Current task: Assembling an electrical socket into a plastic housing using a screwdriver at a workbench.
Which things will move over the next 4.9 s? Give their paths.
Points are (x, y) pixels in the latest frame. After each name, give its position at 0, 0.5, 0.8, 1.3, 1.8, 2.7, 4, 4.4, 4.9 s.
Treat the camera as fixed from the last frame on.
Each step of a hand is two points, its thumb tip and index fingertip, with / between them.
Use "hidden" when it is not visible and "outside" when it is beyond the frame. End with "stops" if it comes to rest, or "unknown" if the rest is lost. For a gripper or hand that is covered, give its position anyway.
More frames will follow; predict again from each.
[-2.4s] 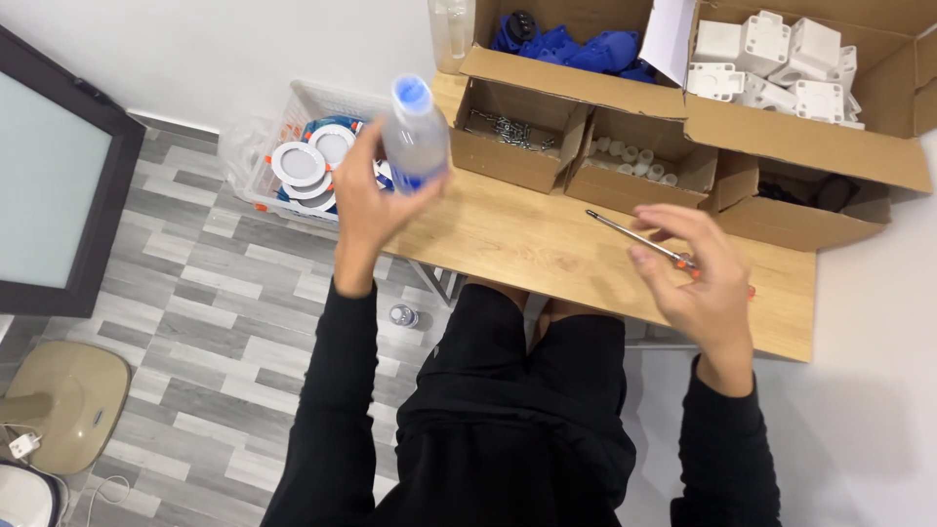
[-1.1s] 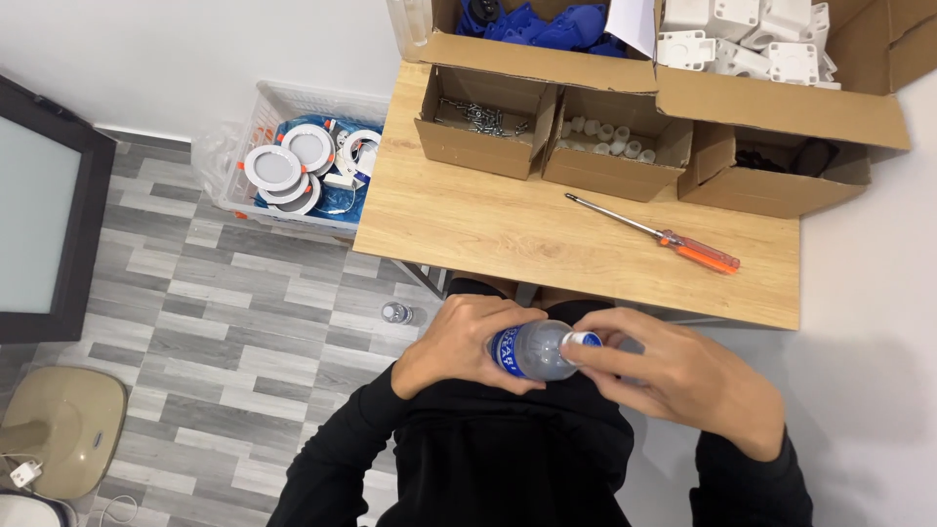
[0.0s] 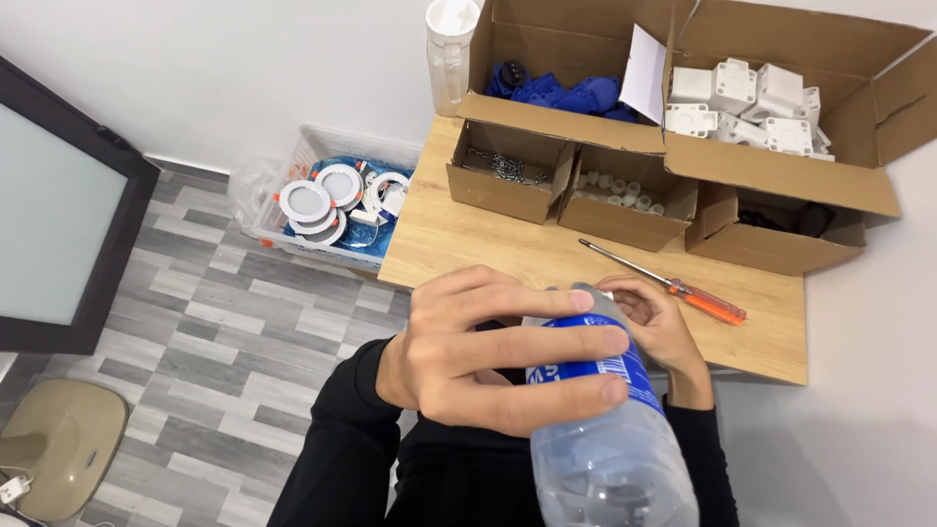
clear plastic bottle with blue label: (603, 417) (626, 391) (641, 382) (658, 377) (661, 382) (620, 398) (541, 375) (533, 365) (531, 343)
white and blue bottle cap: hidden hidden hidden hidden hidden hidden (586, 377) (576, 357) (576, 335)
left hand: (598, 395)/(614, 389) (629, 391)/(641, 401) (649, 398)/(658, 408) (661, 399)/(680, 411) (669, 404)/(683, 423) (601, 394)/(625, 341) (545, 406)/(549, 342) (542, 397)/(541, 332) (541, 370)/(535, 313)
right hand: (607, 313)/(601, 289) (607, 304)/(604, 270) (610, 280)/(608, 247) (625, 268)/(623, 241) (627, 274)/(626, 248) (611, 315)/(610, 286) (573, 400)/(590, 370) (603, 380)/(569, 367) (557, 350)/(574, 323)

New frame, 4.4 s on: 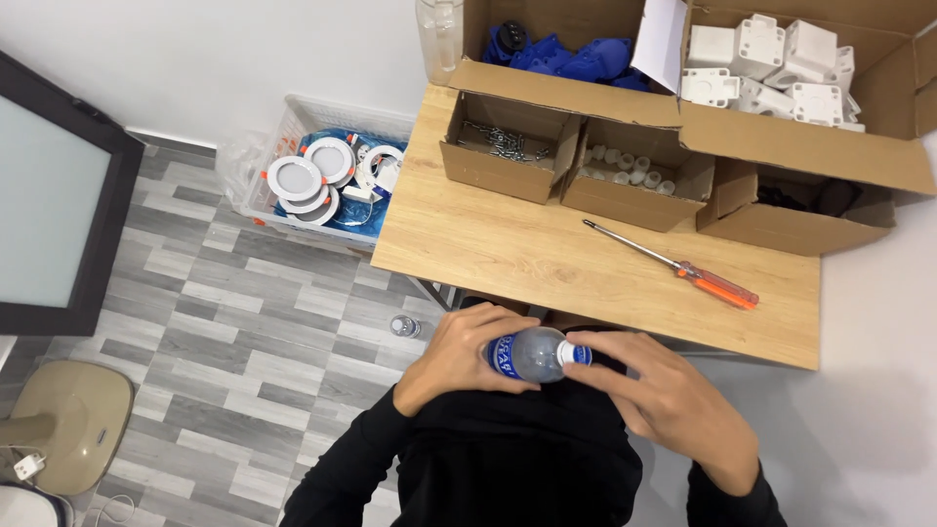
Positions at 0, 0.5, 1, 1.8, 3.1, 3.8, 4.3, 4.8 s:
clear plastic bottle with blue label: (530, 354) (528, 333) (426, 203) (427, 91) (426, 100) stops
white and blue bottle cap: (575, 354) (575, 329) (436, 174) (418, 47) (417, 41) (417, 41) hidden hidden
white and blue socket housing: hidden hidden hidden hidden (394, 226) (355, 204) (317, 183) (463, 240)
left hand: (539, 388)/(539, 321) (539, 362)/(532, 303) (450, 227)/(407, 182) (443, 102)/(414, 66) (370, 255)/(374, 255) (430, 226)/(411, 221) (284, 163)/(315, 164) (469, 254)/(449, 181)
right hand: (603, 374)/(568, 362) (555, 343)/(573, 313) (598, 279)/(597, 288) (599, 279)/(598, 292) (599, 269)/(612, 289) (590, 265)/(602, 287) (588, 262)/(601, 286) (587, 279)/(592, 282)

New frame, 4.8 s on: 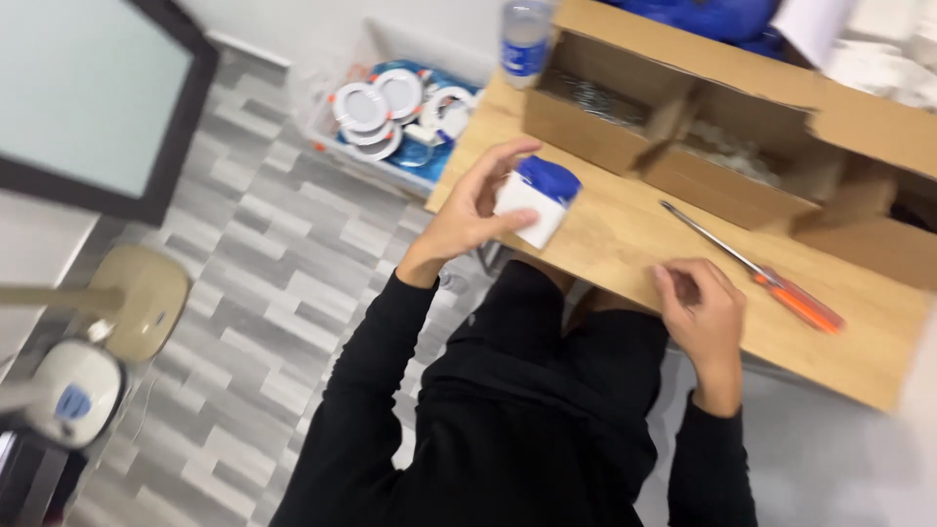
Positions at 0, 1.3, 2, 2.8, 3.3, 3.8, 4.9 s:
white and blue socket housing: (536, 201) (644, 254) stops
left hand: (539, 216)/(534, 133) (645, 258)/(646, 240) (632, 258)/(644, 231) (632, 260)/(660, 218) (633, 259)/(645, 232) (628, 258)/(656, 237) (634, 256)/(664, 234)
right hand: (657, 267)/(661, 272) (633, 280)/(658, 235) stops

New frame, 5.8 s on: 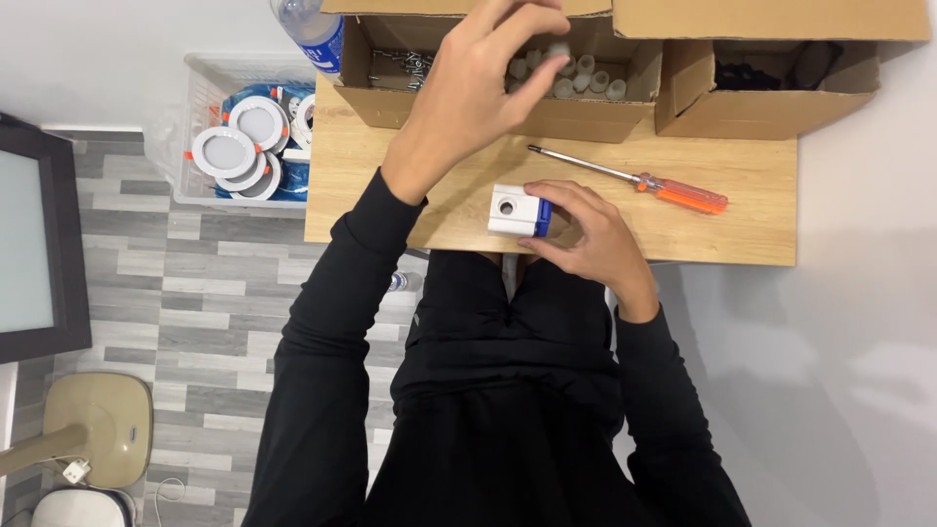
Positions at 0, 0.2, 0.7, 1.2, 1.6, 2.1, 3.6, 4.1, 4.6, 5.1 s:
orange-handled screwdriver: (640, 181) (640, 181) (645, 184) (713, 242) (677, 267) (668, 258) (661, 267) (663, 265) (661, 272) (660, 275)
left hand: (560, 52)/(559, 32) (559, 113)/(560, 87) (546, 239)/(542, 193) (534, 236)/(536, 192) stops
right hand: (522, 240)/(527, 189) (523, 241)/(528, 188) (660, 206)/(687, 176) (774, 258)/(784, 253) (745, 275)/(747, 269) (736, 261)/(731, 259) (715, 263)/(697, 255) (697, 286)/(717, 269) (707, 279)/(711, 273) (720, 259)/(693, 278)

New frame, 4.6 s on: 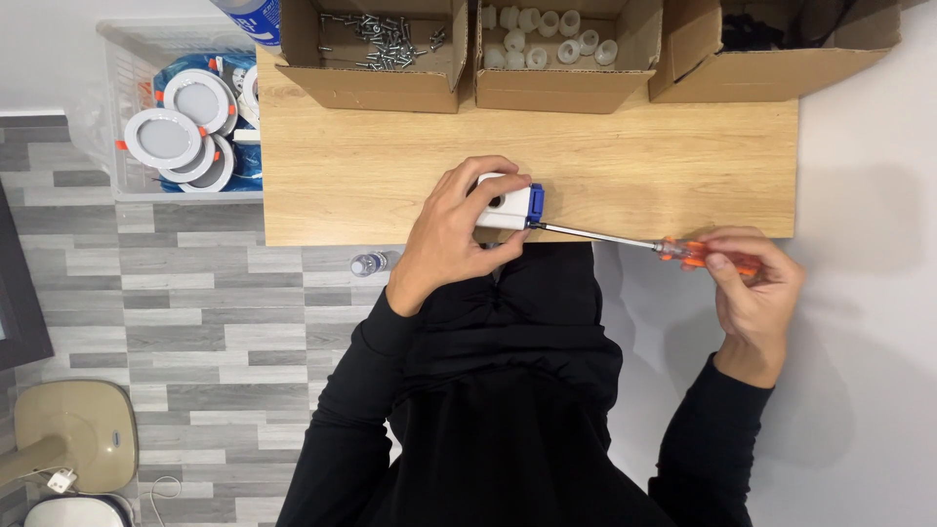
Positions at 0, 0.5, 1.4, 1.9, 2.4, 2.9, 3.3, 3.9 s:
orange-handled screwdriver: (660, 247) (660, 252) (666, 250) (665, 254) (664, 250) (667, 244) (666, 247) (686, 254)
left hand: (526, 229)/(529, 179) (525, 228)/(530, 180) (528, 229)/(528, 180) (528, 228)/(528, 179) (527, 227)/(528, 177) (528, 229)/(526, 180) (528, 229)/(527, 180) (546, 243)/(529, 182)
right hand: (709, 254)/(713, 247) (726, 235)/(695, 254) (714, 264)/(722, 256) (718, 250)/(707, 249) (728, 237)/(700, 246) (710, 260)/(719, 238) (704, 265)/(721, 253) (720, 277)/(751, 283)

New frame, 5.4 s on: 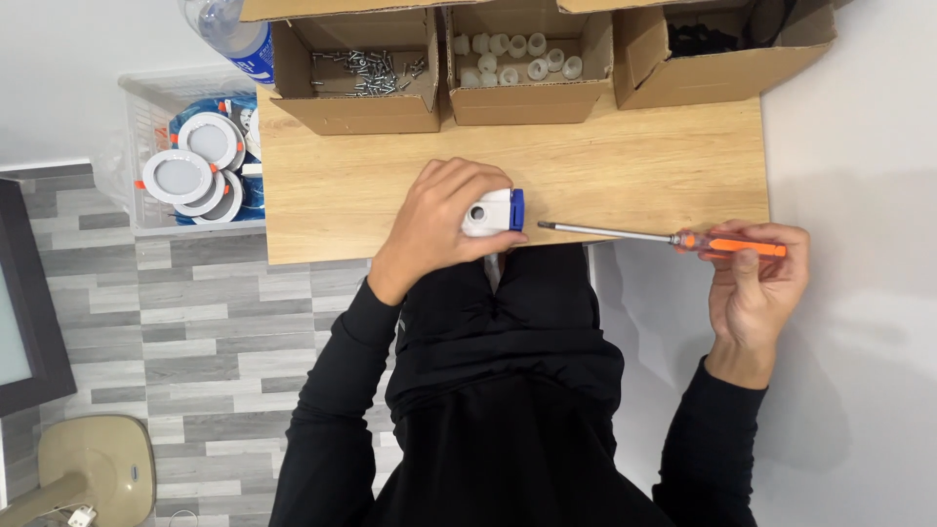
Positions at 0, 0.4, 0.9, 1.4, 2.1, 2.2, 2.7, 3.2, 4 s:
orange-handled screwdriver: (678, 240) (666, 239) (649, 238) (644, 243) (639, 252) (639, 253) (638, 246) stops
left hand: (526, 243)/(508, 188) (521, 239)/(509, 209) stops
right hand: (745, 249)/(751, 238) (737, 247)/(740, 236) (718, 241)/(721, 232) (696, 240)/(694, 242) (701, 233)/(678, 248) (690, 242)/(682, 248) (704, 235)/(680, 231) (680, 259)/(695, 252) (686, 260)/(690, 240)

